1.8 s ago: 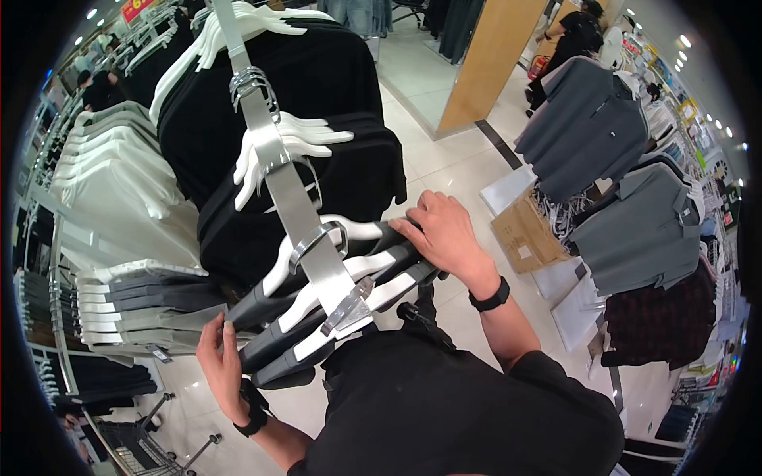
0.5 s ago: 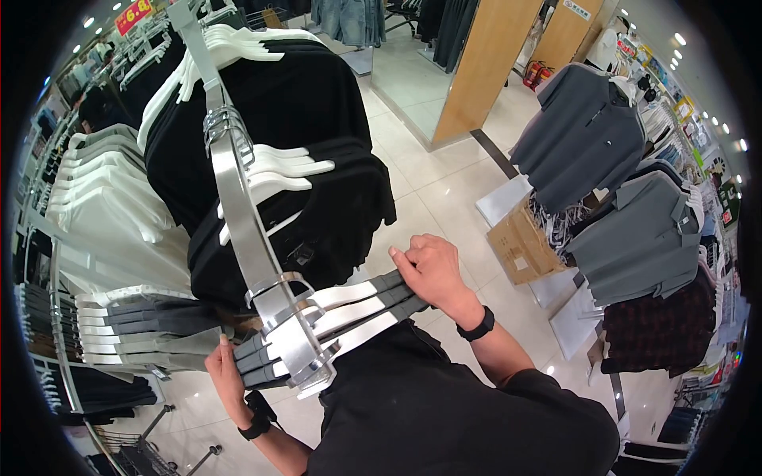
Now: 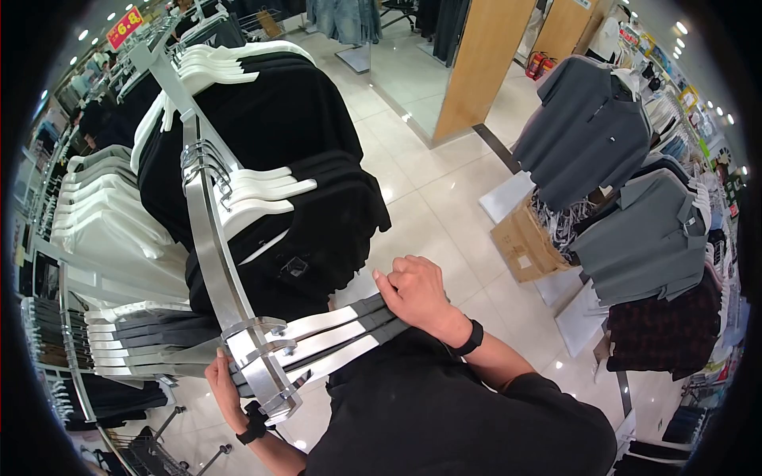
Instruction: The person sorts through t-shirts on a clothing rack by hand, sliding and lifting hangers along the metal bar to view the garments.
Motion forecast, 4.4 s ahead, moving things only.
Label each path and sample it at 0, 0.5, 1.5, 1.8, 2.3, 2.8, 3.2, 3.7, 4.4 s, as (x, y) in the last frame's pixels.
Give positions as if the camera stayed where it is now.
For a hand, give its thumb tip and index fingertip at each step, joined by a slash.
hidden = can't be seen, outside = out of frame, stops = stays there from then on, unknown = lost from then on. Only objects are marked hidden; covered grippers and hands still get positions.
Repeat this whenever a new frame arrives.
dark gray t-shirt on white hanger: (333, 317) (331, 320) (331, 315) (324, 316) (332, 326) (315, 309) (316, 317) stops
black t-shirt on white hanger: (280, 232) (280, 232) (280, 232) (280, 232) (280, 232) (280, 232) (280, 223) (282, 234) (324, 308)
left hand: (216, 352)/(231, 370) (213, 363)/(228, 373) (220, 352)/(238, 365) (222, 347)/(239, 364) (228, 364)/(248, 377) (229, 355)/(208, 324) (233, 323)/(190, 288) (223, 317)/(196, 293) (245, 347)/(232, 358)
right hand: (376, 274)/(399, 290) (379, 275)/(401, 290) (377, 270)/(399, 283) (377, 266)/(400, 281) (379, 280)/(402, 295) (364, 266)/(373, 253) (343, 248)/(338, 197) (340, 237)/(342, 197) (360, 277)/(394, 273)

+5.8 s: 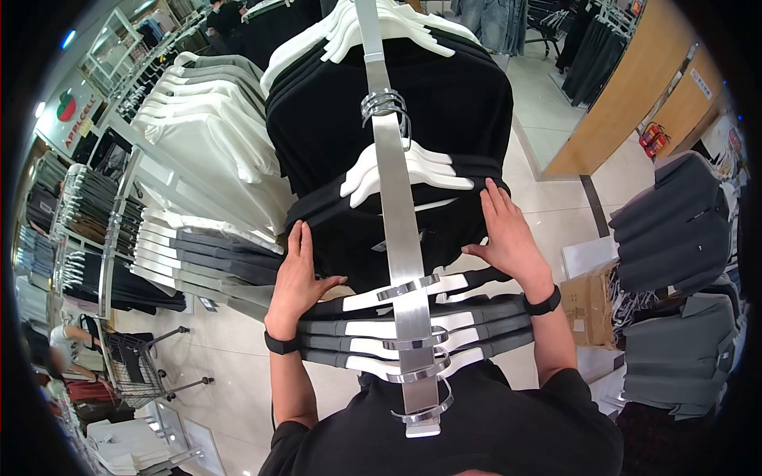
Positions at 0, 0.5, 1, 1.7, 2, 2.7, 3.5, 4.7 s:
black t-shirt on white hanger: (429, 199) (436, 201) (440, 221) (446, 236) (448, 234) (453, 259) (450, 282) (454, 286)
black t-shirt on white hanger: (431, 168) (431, 168) (431, 168) (431, 168) (431, 168) (431, 168) (431, 168) (428, 190)
left hand: (340, 280)/(302, 222) (337, 283)/(303, 221) (334, 278)/(304, 229) (330, 281)/(306, 234) (332, 280)/(306, 233) (312, 256)/(296, 270) (335, 289)/(324, 258) (340, 277)/(303, 213)
right hand: (471, 248)/(485, 191) (472, 244)/(487, 192) (473, 238)/(490, 197) (476, 244)/(490, 206) (476, 243)/(491, 206) (479, 236)/(503, 249) (471, 261)/(473, 225) (457, 244)/(479, 186)

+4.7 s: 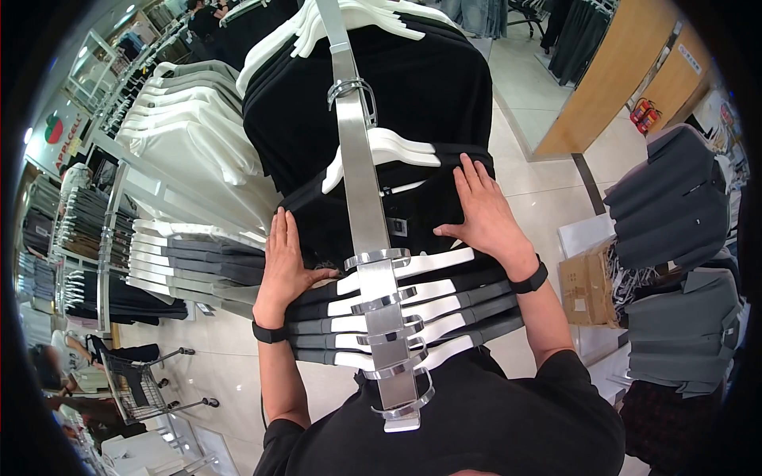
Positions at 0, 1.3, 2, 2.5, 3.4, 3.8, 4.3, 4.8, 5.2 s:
black t-shirt on white hanger: (407, 176) (410, 188) (412, 189) (411, 194) (429, 265) (425, 250) stops
black t-shirt on white hanger: (407, 144) (407, 144) (407, 144) (407, 144) (407, 144) (407, 144) (415, 166) (422, 162) (432, 165)
left hand: (328, 271)/(286, 210) (327, 277)/(287, 214) (325, 276)/(287, 213) (324, 273)/(284, 213) (316, 261)/(301, 276) (306, 253)/(279, 222) (328, 251)/(288, 194) (321, 256)/(291, 198) (318, 257)/(293, 202)
right hand: (442, 230)/(461, 168) (445, 228)/(462, 173) (445, 227)/(462, 174) (447, 215)/(467, 174) (456, 239)/(478, 254) (460, 217)/(469, 196) (442, 211)/(454, 153) stops

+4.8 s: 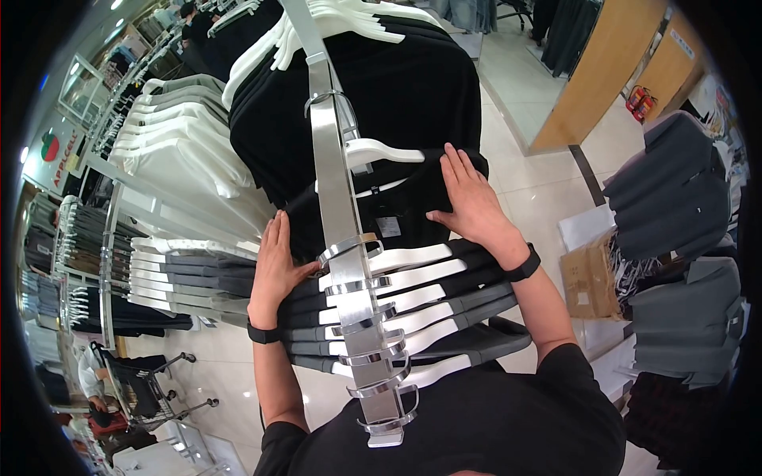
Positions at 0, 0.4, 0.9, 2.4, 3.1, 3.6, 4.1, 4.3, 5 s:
dark gray t-shirt on white hanger: (425, 314) (425, 314) (425, 314) (425, 314) (428, 327) (426, 326) (426, 322) (425, 319) (404, 238)
dark gray t-shirt on white hanger: (430, 332) (430, 332) (430, 332) (430, 332) (433, 351) (431, 350) (430, 347) (430, 343) (405, 254)
dark gray t-shirt on white hanger: (443, 368) (443, 368) (443, 368) (443, 368) (437, 375) (436, 371) (436, 370) (434, 364) (407, 272)
black t-shirt on white hanger: (419, 294) (419, 294) (419, 294) (419, 294) (421, 309) (420, 307) (419, 305) (418, 300) (399, 222)
black t-shirt on white hanger: (416, 275) (416, 275) (416, 275) (416, 275) (414, 289) (413, 288) (409, 285) (408, 282) (393, 205)
black t-shirt on white hanger: (412, 256) (412, 256) (412, 256) (412, 256) (413, 266) (411, 266) (407, 265) (405, 259) (390, 187)
black t-shirt on white hanger: (395, 178) (402, 180) (404, 219) (411, 254) (407, 252) (407, 247) (404, 241) (401, 233) (387, 168)
left hand: (314, 266)/(281, 211) (312, 268)/(284, 215) (297, 235)/(288, 239) (299, 273)/(296, 263) (355, 383)/(332, 282) (360, 385)/(340, 280) (364, 384)/(334, 276) (360, 374)/(336, 270) (349, 292)/(322, 194)
right hand: (435, 213)/(445, 156) (436, 213)/(447, 157) (436, 203)/(463, 207) (459, 262)/(457, 231) (451, 380)/(432, 276) (446, 381)/(426, 274) (443, 382)/(422, 269) (440, 375)/(422, 262) (415, 293)/(398, 182)

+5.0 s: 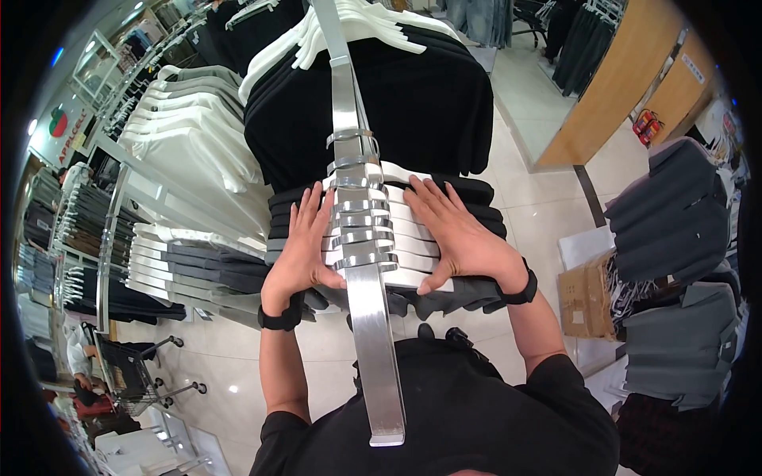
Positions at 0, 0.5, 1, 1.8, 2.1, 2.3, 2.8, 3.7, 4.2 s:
dark gray t-shirt on white hanger: (411, 246) (409, 252) (412, 263) (359, 261) stops
dark gray t-shirt on white hanger: (411, 262) (410, 267) (415, 277) (364, 278) stops
dark gray t-shirt on white hanger: (411, 280) (412, 284) (415, 293) (380, 300) stops
black t-shirt on white hanger: (407, 230) (405, 237) (408, 248) (354, 244) stops
black t-shirt on white hanger: (402, 213) (401, 221) (404, 231) (351, 229) stops
black t-shirt on white hanger: (400, 195) (396, 204) (400, 213) (347, 212) stops
black t-shirt on white hanger: (400, 176) (394, 185) (400, 193) (344, 195) stops
left hand: (352, 295)/(332, 196) (354, 293)/(326, 212) (336, 265)/(332, 229) (346, 292)/(324, 252) (338, 315)/(324, 275) (324, 333)/(309, 298) (299, 380)/(303, 383) (310, 428)/(313, 428) (287, 404)/(290, 397)
right hand: (418, 300)/(410, 191) (417, 305)/(412, 201) (421, 310)/(432, 228) (433, 301)/(451, 246) (466, 282)/(473, 249) (444, 298)/(471, 267) (400, 318)/(446, 288) (370, 320)/(420, 301) (364, 314)/(415, 302)

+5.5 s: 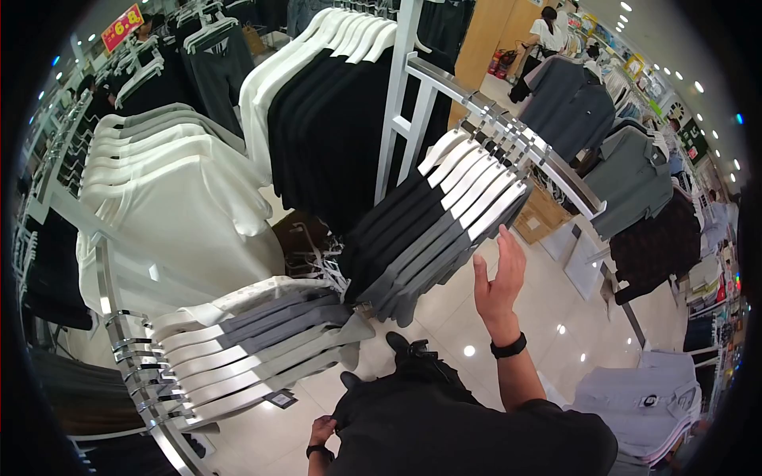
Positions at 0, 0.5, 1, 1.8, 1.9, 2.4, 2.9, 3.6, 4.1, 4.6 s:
left hand: (336, 420)/(335, 418) (317, 417)/(316, 419) (310, 418)/(309, 423) (317, 427)/(317, 436) (324, 430)/(323, 439) (331, 423)/(333, 431) (317, 424)/(320, 431) (157, 423)/(159, 419) (147, 390)/(131, 372) (168, 379)/(145, 353)
right hand: (475, 257)/(499, 236) (459, 301)/(481, 285) (493, 333)/(512, 323) (491, 333)/(504, 325) (491, 330)/(504, 320) (527, 327)/(537, 318) (529, 326)/(536, 319) (439, 331)/(451, 322) (340, 353)/(347, 340) (220, 339)/(231, 298)

